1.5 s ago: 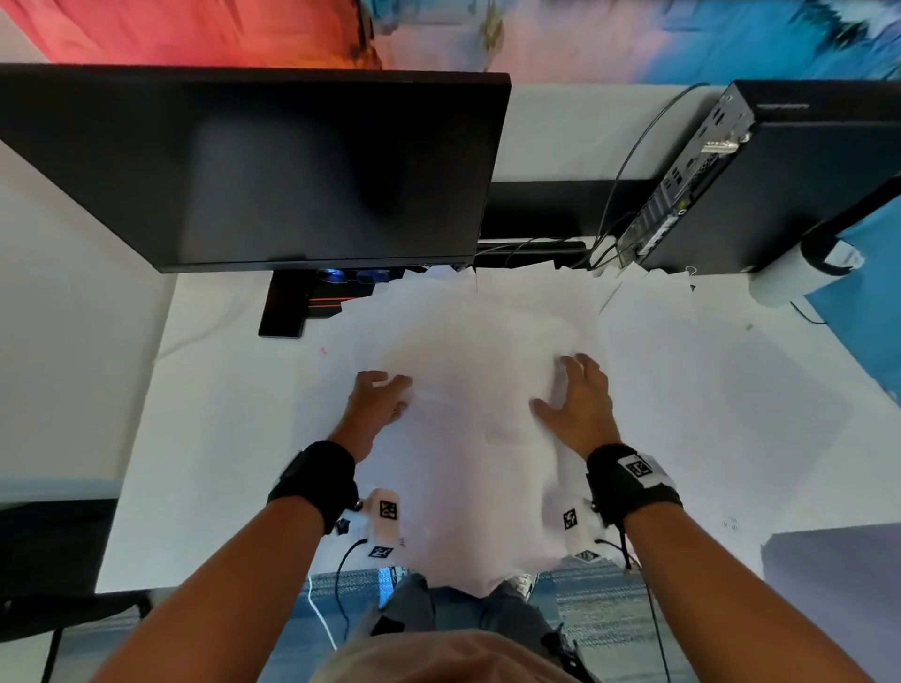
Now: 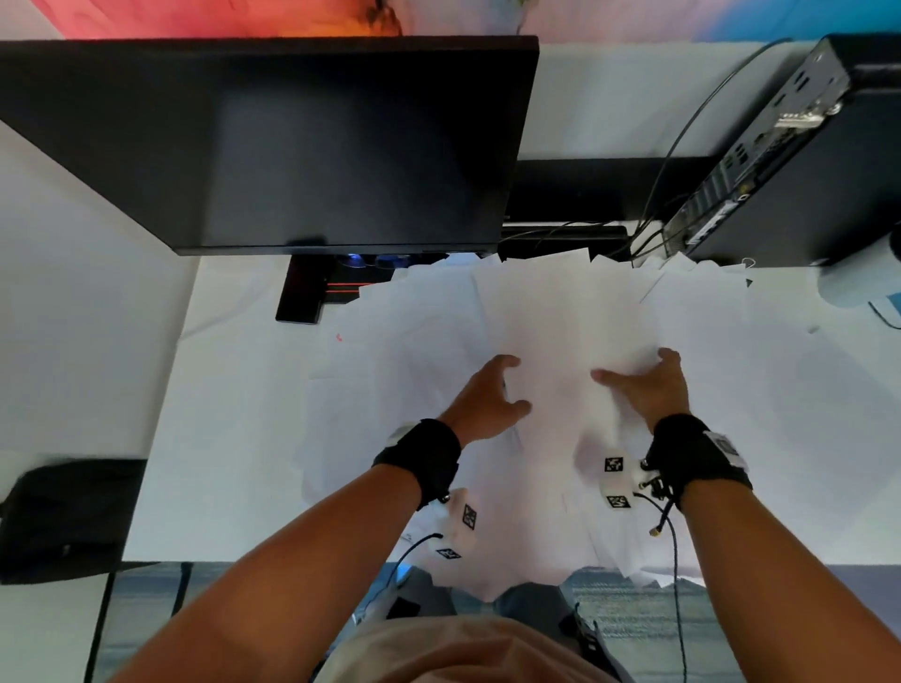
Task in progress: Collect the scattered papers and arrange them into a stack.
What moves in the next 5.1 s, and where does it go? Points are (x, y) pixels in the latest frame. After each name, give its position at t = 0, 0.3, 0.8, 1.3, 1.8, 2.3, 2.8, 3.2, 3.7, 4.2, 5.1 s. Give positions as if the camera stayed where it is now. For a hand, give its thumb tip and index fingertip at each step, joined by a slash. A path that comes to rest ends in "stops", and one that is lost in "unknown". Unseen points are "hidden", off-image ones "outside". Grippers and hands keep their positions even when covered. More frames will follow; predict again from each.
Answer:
stack of white paper sheets: (577, 401) (619, 385) (543, 419) (537, 440) (705, 453) (699, 434) (729, 470) (715, 470) (761, 445) (639, 439) (713, 258)
left hand: (528, 403)/(516, 362) (444, 395)/(409, 364) (475, 387)/(458, 380) (495, 418)/(498, 397) (622, 428)/(609, 385) (557, 389)/(527, 355) (617, 417)/(587, 374) (673, 465)/(647, 440) (703, 473)/(682, 430) (600, 389)/(553, 346) (613, 352)/(593, 312)
right hand: (594, 376)/(647, 356) (651, 379)/(655, 386) (602, 431)/(612, 417) (583, 421)/(597, 407) (748, 450)/(745, 458) (739, 432)/(742, 433) (767, 491)/(767, 500) (712, 490)/(755, 480) (779, 458)/(779, 459) (674, 405)/(688, 396) (724, 361)/(752, 321)

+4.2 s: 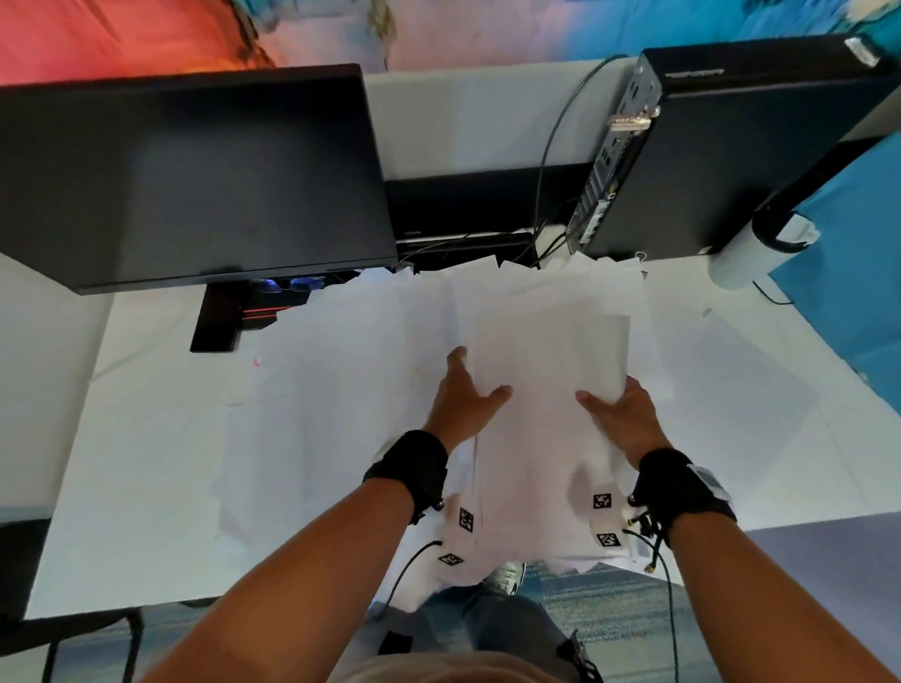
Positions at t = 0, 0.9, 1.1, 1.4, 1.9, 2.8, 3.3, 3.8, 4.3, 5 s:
stack of white paper sheets: (546, 430) (547, 249) (509, 322) (500, 345) (282, 343) (142, 460) stops
stack of white paper sheets: hidden hidden hidden hidden hidden (391, 426) (391, 426) (445, 425) (433, 419) (555, 429)
left hand: (504, 386)/(461, 349) (474, 344)/(452, 309) (444, 349)/(426, 312) (426, 351)/(408, 324) (159, 390)/(173, 384) (275, 445)/(271, 419) (334, 448)/(305, 398) (350, 434)/(324, 386) (347, 432)/(335, 386) (327, 444)/(320, 420)
right hand: (578, 394)/(592, 384) (566, 341)/(588, 303) (538, 345)/(552, 304) (509, 348)/(531, 307) (266, 359)/(296, 330) (377, 438)/(423, 398) (354, 411)/(418, 380) (430, 400)/(512, 376) (438, 405)/(490, 383) (581, 448)/(592, 447)

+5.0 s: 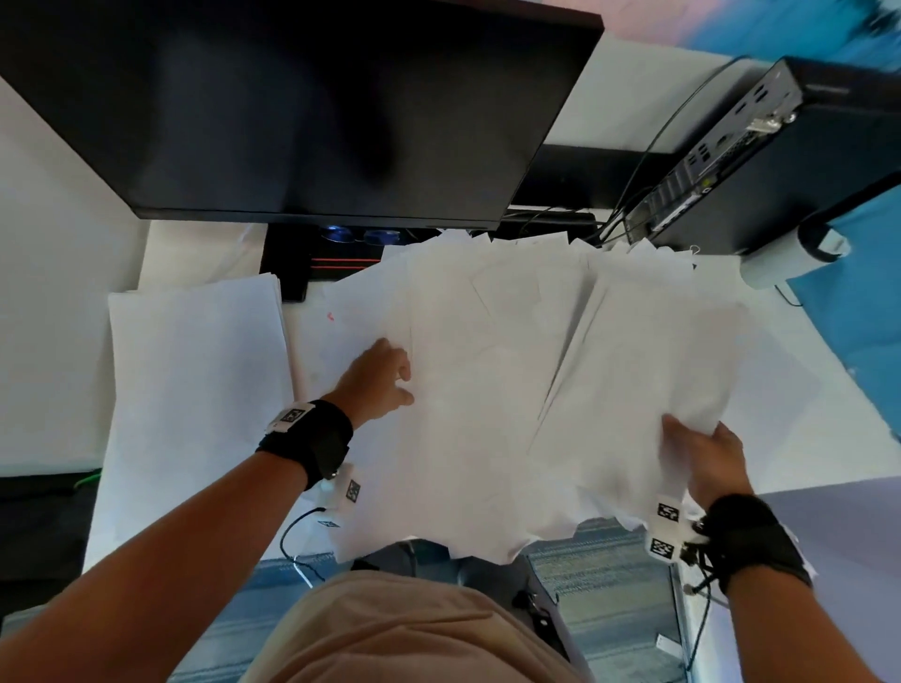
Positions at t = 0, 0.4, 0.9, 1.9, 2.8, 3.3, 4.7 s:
stack of white paper sheets: (626, 401) (515, 418) (541, 416) (604, 410) (625, 415) (606, 391) (624, 388)
left hand: (411, 404)/(402, 380) (411, 366)/(405, 360) (533, 397)/(515, 373) (512, 379)/(514, 351) (520, 423)/(506, 382) (566, 358)/(558, 346) (603, 357)/(579, 356)
right hand: (665, 419)/(668, 418) (597, 428)/(596, 433) (574, 401)/(572, 394) (715, 400)/(717, 402) (733, 408)/(740, 404) (691, 368)/(691, 379) (688, 396)/(691, 399)

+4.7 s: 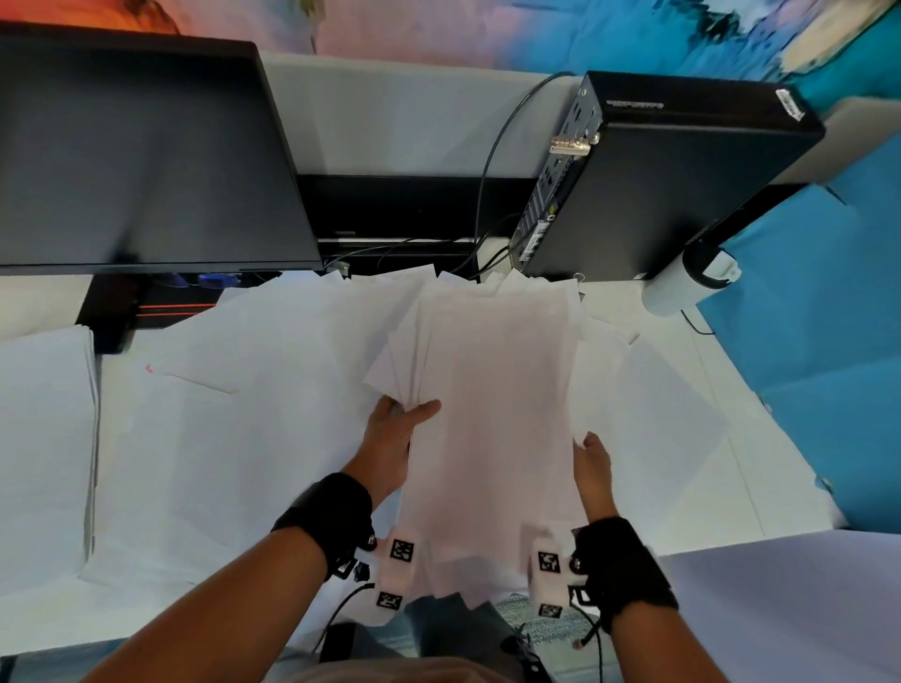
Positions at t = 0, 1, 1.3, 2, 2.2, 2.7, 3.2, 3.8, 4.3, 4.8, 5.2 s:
stack of white paper sheets: (490, 437) (507, 434) (598, 432) (524, 425) (530, 435) (510, 444) (537, 452) (667, 433) (630, 411) (543, 445) (501, 447)
left hand: (441, 407)/(428, 404) (468, 413)/(469, 388) (481, 385)/(460, 354) (416, 402)/(354, 351) (386, 389)/(354, 340) (460, 400)/(424, 354) (480, 411)/(461, 379) (370, 354)/(369, 339) (400, 364)/(400, 350) (439, 339)/(440, 348) (451, 407)/(451, 392)
right hand: (558, 445)/(564, 447) (542, 425)/(550, 419) (630, 425)/(634, 430) (562, 410)/(569, 399) (563, 419)/(569, 409) (550, 435)/(557, 417) (570, 455)/(573, 430) (682, 467)/(676, 452) (658, 419)/(666, 400) (542, 429)/(544, 417) (535, 414)/(532, 414)

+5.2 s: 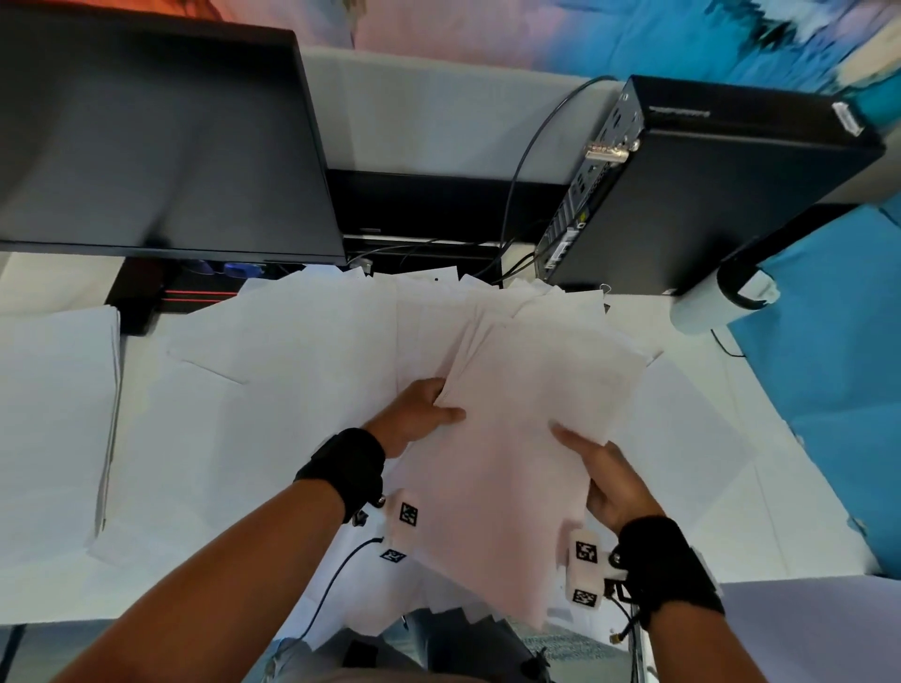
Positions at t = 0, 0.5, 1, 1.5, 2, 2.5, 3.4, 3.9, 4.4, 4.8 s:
stack of white paper sheets: (514, 458) (507, 396) (523, 256) (467, 348) (322, 298) (61, 469) (32, 461) stops
left hand: (466, 413)/(467, 396) (454, 408)/(458, 373) (414, 359)/(407, 304) (345, 340)/(338, 287) (132, 358)/(112, 346) outside (207, 474)/(136, 402) (157, 442)/(147, 432) (158, 387)/(161, 393) (146, 413)/(145, 388)
right hand: (552, 426)/(548, 426) (539, 449)/(559, 426) (493, 359)/(522, 324) (442, 361)/(476, 319) (242, 318)/(259, 300) (296, 454)/(307, 431) (332, 450)/(394, 403) (379, 491)/(407, 455) (335, 500)/(369, 452) (323, 478)/(359, 445)

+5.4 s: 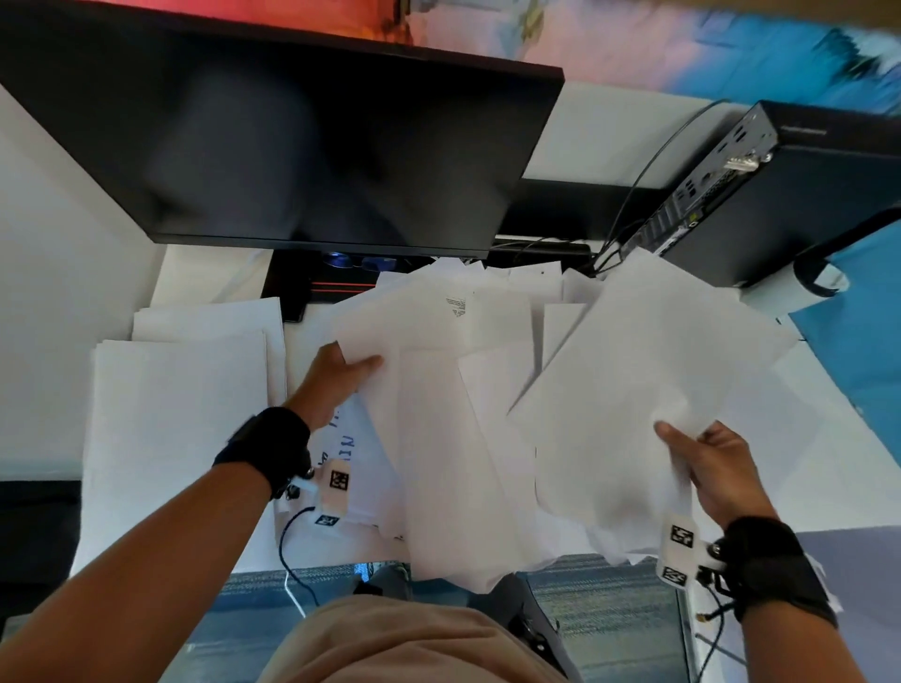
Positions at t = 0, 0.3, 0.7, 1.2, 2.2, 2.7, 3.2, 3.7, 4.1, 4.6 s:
loose bunch of white papers: (521, 423) (541, 451) (537, 447) (490, 425) (520, 429) (529, 432) (524, 429) (525, 432) (527, 431) (509, 448)
single blank white sheet: (758, 424) (758, 424) (758, 424) (758, 424) (758, 424) (758, 424) (758, 424) (750, 429) (825, 401) (756, 370)
left hand: (381, 355)/(376, 349) (430, 375)/(423, 364) (467, 382)/(455, 365) (516, 407)/(496, 391) (535, 392)/(522, 390) (564, 398)/(550, 391) (564, 401)/(551, 400) (563, 402)/(552, 403) (576, 390)/(540, 397) (564, 392)/(552, 389)
right hand: (657, 431)/(678, 443) (689, 457)/(691, 462) (681, 464)/(680, 461) (557, 438)/(572, 412) (710, 432)/(748, 442) (704, 417)/(719, 422) (742, 455)/(791, 470) (752, 451)/(771, 451) (850, 413)/(846, 402) (798, 389)/(776, 370)

